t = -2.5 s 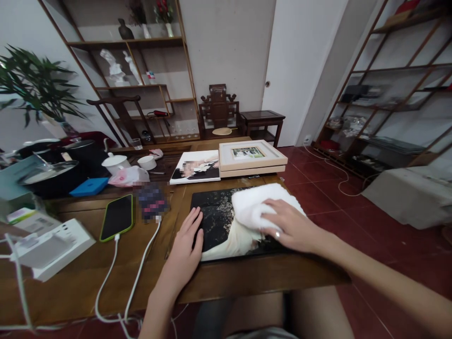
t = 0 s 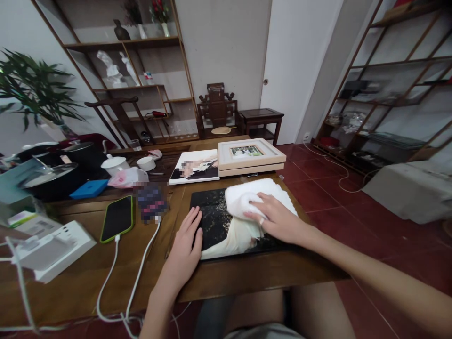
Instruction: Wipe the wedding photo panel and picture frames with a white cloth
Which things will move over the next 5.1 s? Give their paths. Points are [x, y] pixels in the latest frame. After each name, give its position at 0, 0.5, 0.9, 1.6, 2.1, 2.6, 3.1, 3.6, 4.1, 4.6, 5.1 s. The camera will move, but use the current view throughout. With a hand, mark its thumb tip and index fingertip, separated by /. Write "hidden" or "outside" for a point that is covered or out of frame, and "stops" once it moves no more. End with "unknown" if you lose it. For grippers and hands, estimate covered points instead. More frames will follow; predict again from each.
white fluffy cloth: [257, 201] [249, 200] [246, 193] [237, 189] [244, 240] [234, 187] [243, 238] [236, 201] [250, 211] [213, 193] [266, 185]
right hand: [247, 215]/[247, 216] [238, 214]/[234, 212] [234, 207]/[233, 207] [225, 197]/[225, 199] [232, 272]/[230, 270] [218, 201]/[219, 201] [232, 281]/[228, 270] [215, 220]/[218, 218] [239, 233]/[236, 232] [195, 204]/[201, 205] [258, 192]/[258, 196]

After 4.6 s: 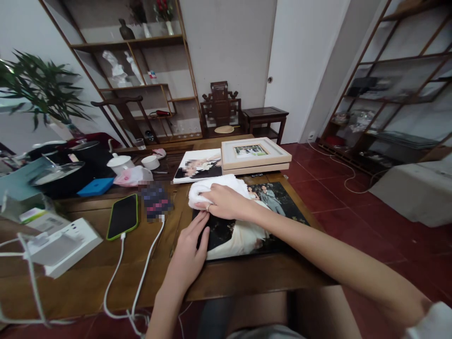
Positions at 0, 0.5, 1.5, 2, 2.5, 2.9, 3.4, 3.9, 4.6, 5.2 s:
white fluffy cloth: [218, 192] [272, 185] [274, 197] [280, 206] [275, 202] [271, 194] [271, 212] [263, 196] [251, 193] [259, 233]
right hand: [200, 203]/[205, 204] [263, 192]/[263, 196] [272, 212]/[267, 213] [282, 223]/[277, 222] [273, 214]/[269, 214] [265, 202]/[268, 211] [269, 231]/[264, 232] [253, 208]/[254, 213] [242, 196]/[245, 204] [255, 264]/[253, 263]

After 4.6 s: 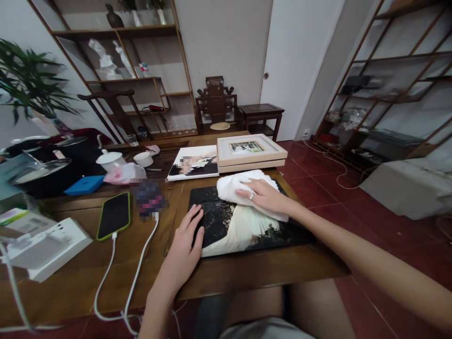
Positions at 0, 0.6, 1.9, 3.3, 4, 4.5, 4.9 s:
white fluffy cloth: [247, 189] [255, 230] [242, 187] [247, 234] [223, 208] [256, 207] [214, 190]
left hand: [204, 226]/[207, 211] [203, 227]/[206, 212] [203, 227]/[206, 211] [203, 227]/[206, 211] [189, 225]/[181, 199] [206, 228]/[210, 212] [207, 227]/[212, 215]
right hand: [237, 193]/[241, 200] [250, 261]/[249, 259] [226, 206]/[223, 201] [234, 275]/[224, 268] [205, 235]/[199, 229] [244, 230]/[235, 226] [197, 204]/[194, 204]

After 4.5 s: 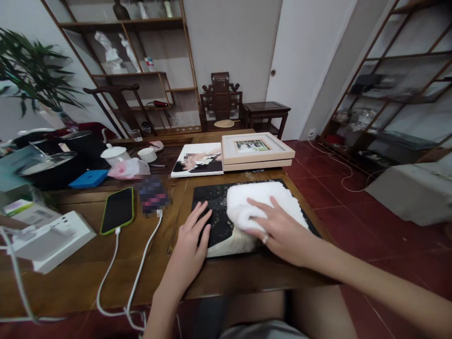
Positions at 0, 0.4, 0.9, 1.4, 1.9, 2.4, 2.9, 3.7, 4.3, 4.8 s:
white fluffy cloth: [263, 207] [219, 188] [258, 183] [284, 230] [269, 187] [291, 244] [266, 183] [251, 190] [259, 244] [240, 184]
right hand: [250, 231]/[239, 226] [201, 202]/[198, 202] [246, 195]/[240, 195] [278, 262]/[269, 263] [262, 209]/[253, 205] [292, 286]/[279, 284] [262, 202]/[252, 198] [242, 214]/[232, 209] [253, 291]/[239, 278] [225, 201]/[218, 196]

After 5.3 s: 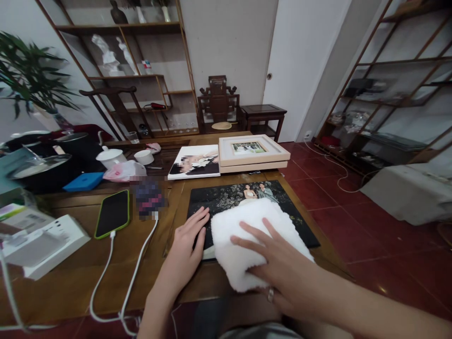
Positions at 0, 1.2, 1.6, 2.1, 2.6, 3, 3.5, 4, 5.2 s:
white fluffy cloth: [256, 240] [264, 210] [222, 188] [265, 188] [274, 212] [207, 230] [237, 212] [437, 70] [337, 181]
dark wedding photo panel with white back: [248, 214] [248, 214] [248, 214] [248, 214] [248, 214] [248, 214] [274, 234] [313, 175] [232, 226]
left hand: [206, 229]/[212, 216] [212, 232]/[212, 209] [212, 233]/[216, 217] [211, 232]/[216, 216] [176, 217]/[174, 202] [130, 223]/[150, 207] [135, 236]/[159, 210] [233, 234]/[222, 218] [192, 220]/[184, 212]
right hand: [255, 283]/[242, 277] [262, 241]/[244, 236] [208, 205]/[201, 205] [252, 205]/[246, 200] [262, 233]/[249, 228] [186, 305]/[183, 261] [240, 266]/[231, 259] [394, 153]/[414, 136] [350, 166]/[348, 160]

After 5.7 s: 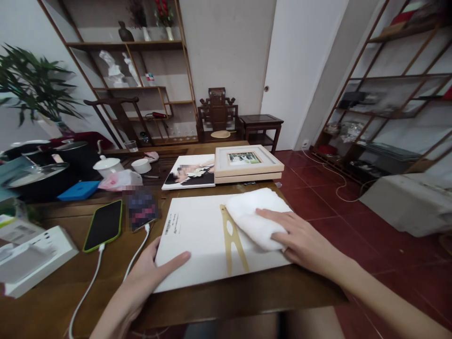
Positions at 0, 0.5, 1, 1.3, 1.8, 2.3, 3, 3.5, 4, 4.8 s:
white fluffy cloth: [258, 216] [262, 216] [263, 215] [268, 227] [259, 205] [263, 214] [277, 244] [257, 199] [272, 244] [285, 265]
left hand: [191, 246]/[179, 235] [192, 246]/[174, 231] [187, 246]/[179, 231] [197, 248]/[194, 225] [191, 245]/[192, 221] [185, 238]/[187, 222] [183, 245]/[187, 225] [184, 242]/[187, 221] stops
right hand: [288, 238]/[277, 245] [266, 246]/[256, 247] [262, 248]/[253, 245] [261, 262]/[257, 256] [261, 231]/[252, 232] [267, 242]/[257, 242] [281, 283]/[270, 284] [252, 221]/[244, 219] [273, 281]/[266, 280] [286, 306]/[276, 309]

